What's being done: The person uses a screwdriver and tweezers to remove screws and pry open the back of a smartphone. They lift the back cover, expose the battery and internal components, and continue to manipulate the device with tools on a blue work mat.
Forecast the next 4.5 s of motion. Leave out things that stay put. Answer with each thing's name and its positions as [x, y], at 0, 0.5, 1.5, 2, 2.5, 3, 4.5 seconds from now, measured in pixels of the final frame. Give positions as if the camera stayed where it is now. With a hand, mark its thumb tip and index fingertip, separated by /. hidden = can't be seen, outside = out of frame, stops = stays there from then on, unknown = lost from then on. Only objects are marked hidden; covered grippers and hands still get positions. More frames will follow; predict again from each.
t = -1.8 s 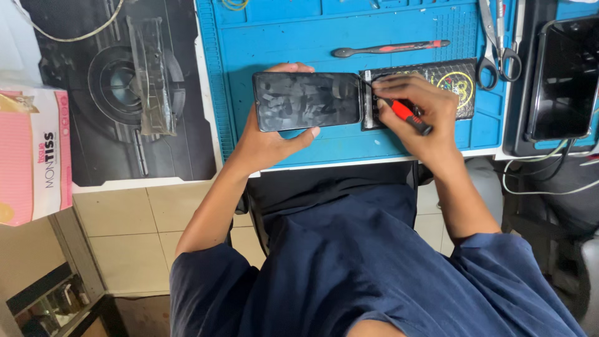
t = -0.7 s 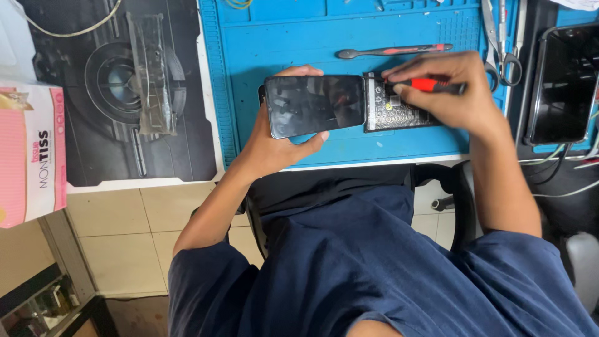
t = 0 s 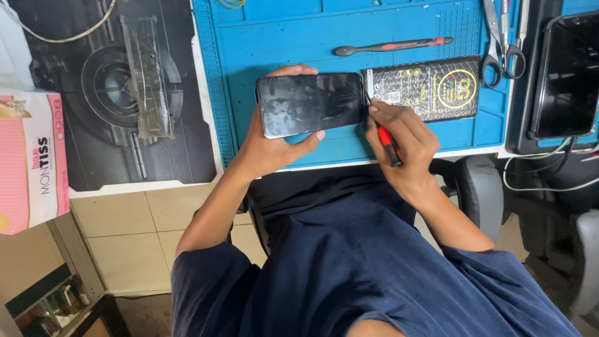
phone display panel with silver back: [311, 104] [310, 106] [316, 106] [376, 100] [437, 94] [430, 94] [423, 97]
red and black screwdriver: [385, 135] [404, 115] [466, 74] [495, 61] [497, 24] [491, 43] [422, 89]
left hand: [323, 133]/[301, 73] [324, 133]/[301, 74] [330, 135]/[310, 74] [379, 133]/[370, 54] [418, 128]/[416, 57] [420, 123]/[432, 70] [296, 142]/[281, 78]
right hand: [370, 120]/[374, 110] [385, 108]/[384, 97] [432, 73]/[435, 61] [456, 56]/[468, 43] [477, 27]/[484, 16] [467, 55]/[474, 42] [412, 88]/[418, 83]

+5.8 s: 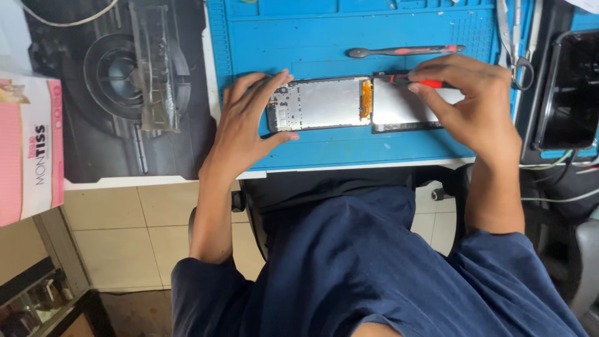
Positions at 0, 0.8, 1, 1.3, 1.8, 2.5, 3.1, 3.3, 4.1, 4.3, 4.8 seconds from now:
red and black screwdriver: [426, 82] [356, 94] [375, 92] [324, 96] [294, 129] [295, 137] [289, 143] [289, 143] [285, 148] [284, 141] [291, 149]
left hand: [295, 142]/[283, 71] [291, 146]/[240, 55] [287, 145]/[230, 53] [288, 147]/[227, 52] [285, 145]/[228, 53] [285, 144]/[235, 54] [285, 143]/[235, 54] [286, 143]/[236, 54] [282, 142]/[235, 54] [282, 140]/[236, 54] [283, 147]/[236, 55]
right hand: [409, 86]/[412, 77] [347, 100]/[348, 89] [358, 97]/[358, 86] [313, 102]/[310, 91] [304, 143]/[298, 136] [308, 155]/[298, 147] [310, 164]/[293, 153] [306, 164]/[294, 155] [305, 168]/[285, 154] [306, 167]/[286, 153] [306, 165]/[296, 158]

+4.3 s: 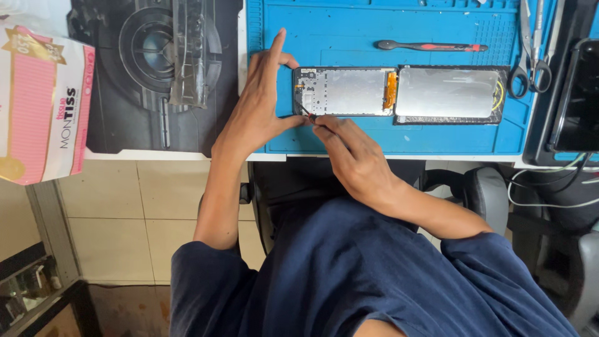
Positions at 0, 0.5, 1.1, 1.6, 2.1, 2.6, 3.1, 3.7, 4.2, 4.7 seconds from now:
phone display panel with silver back: [446, 93] [446, 93] [446, 93] [446, 93] [452, 96] [453, 97] [460, 92] [440, 87] [390, 85] [382, 80]
red and black screwdriver: [314, 120] [319, 129] [524, 48] [513, 41] [503, 35] stops
gray and red toothbrush: [431, 47] [431, 47] [431, 47] [431, 47] hidden hidden hidden [482, 61] [446, 67] [459, 68]
left hand: [306, 124]/[281, 29] [307, 130]/[281, 30] [307, 131]/[296, 40] [355, 124]/[357, 53] [431, 117]/[459, 69] [430, 120]/[459, 71] [439, 117]/[472, 52] [416, 118]/[445, 39] [380, 119]/[390, 49] [371, 118]/[380, 48]
right hand: [334, 146]/[319, 127] [333, 145]/[327, 134] [508, 60]/[511, 46] [446, 53]/[453, 31] [542, 25]/[541, 30] [569, 42]/[564, 40] [569, 51]/[560, 52] [485, 71]/[482, 62] [447, 75]/[443, 65] [458, 86]/[451, 76]

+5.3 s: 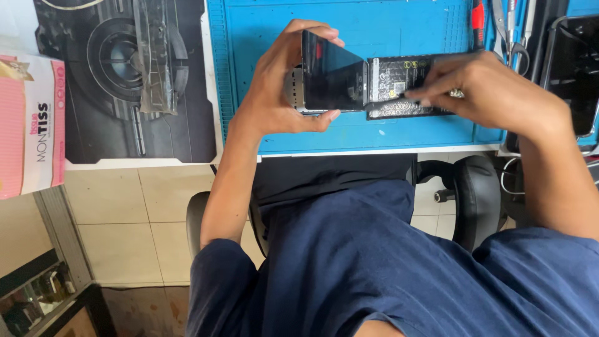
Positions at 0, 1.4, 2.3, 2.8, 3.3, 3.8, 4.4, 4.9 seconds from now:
gray and red toothbrush: [416, 96] [423, 66] [419, 41] [425, 41] [418, 65] [417, 97] [398, 118] [399, 115]
right hand: [429, 95]/[412, 85] [431, 78]/[422, 66] [424, 58]/[420, 49] [427, 60]/[423, 52] [423, 79]/[417, 66] [421, 116]/[411, 101] [403, 128]/[395, 112] [400, 128]/[392, 115]

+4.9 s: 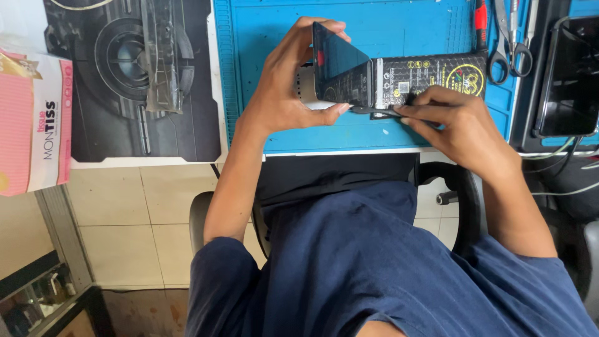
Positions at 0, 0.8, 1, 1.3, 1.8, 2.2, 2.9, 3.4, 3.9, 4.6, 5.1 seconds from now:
phone display panel with silver back: [341, 71] [348, 70] [347, 69] [350, 67] [355, 67] [403, 69] [475, 69] [444, 80] [432, 85] [380, 93] [380, 93]
gray and red toothbrush: [406, 113] [433, 56] [418, 49] [411, 44] [420, 27] [471, 23] [538, 38] [510, 52] [489, 70] [404, 49] [346, 23]
left hand: [346, 106]/[335, 33] [347, 107]/[337, 37] [347, 109]/[337, 37] [348, 111]/[338, 39] [354, 105]/[344, 34] [383, 105]/[381, 21] [378, 111]/[386, 19] [329, 117]/[341, 26] [331, 119]/[343, 32] [274, 128]/[252, 44] [275, 126]/[251, 42]
right hand: [406, 126]/[399, 113] [433, 68]/[430, 55] [421, 58]/[419, 45] [414, 50]/[413, 41] [420, 40]/[420, 26] [442, 36]/[433, 17] [491, 65]/[501, 14] [473, 98]/[488, 48] [458, 105]/[497, 54] [415, 47]/[394, 42] [358, 28]/[346, 23]

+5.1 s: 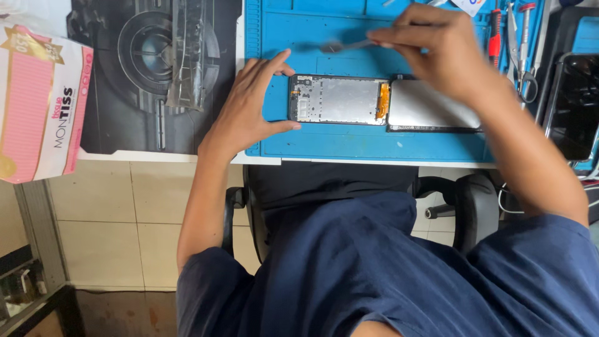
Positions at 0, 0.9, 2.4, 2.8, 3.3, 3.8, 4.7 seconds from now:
gray and red toothbrush: [378, 41] [389, 88] [393, 132] [366, 139] [361, 139] [323, 126] [419, 131]
left hand: [296, 132]/[287, 48] [298, 133]/[290, 49] [298, 133]/[292, 57] [294, 128]/[295, 60] [289, 124]/[293, 59] [284, 114]/[294, 57] [295, 128]/[301, 67]
right hand: [388, 47]/[379, 42] [407, 96]/[388, 87] [386, 152]/[382, 134] [369, 150]/[364, 130] [360, 155]/[354, 139] [330, 140]/[322, 123] [420, 141]/[413, 129]

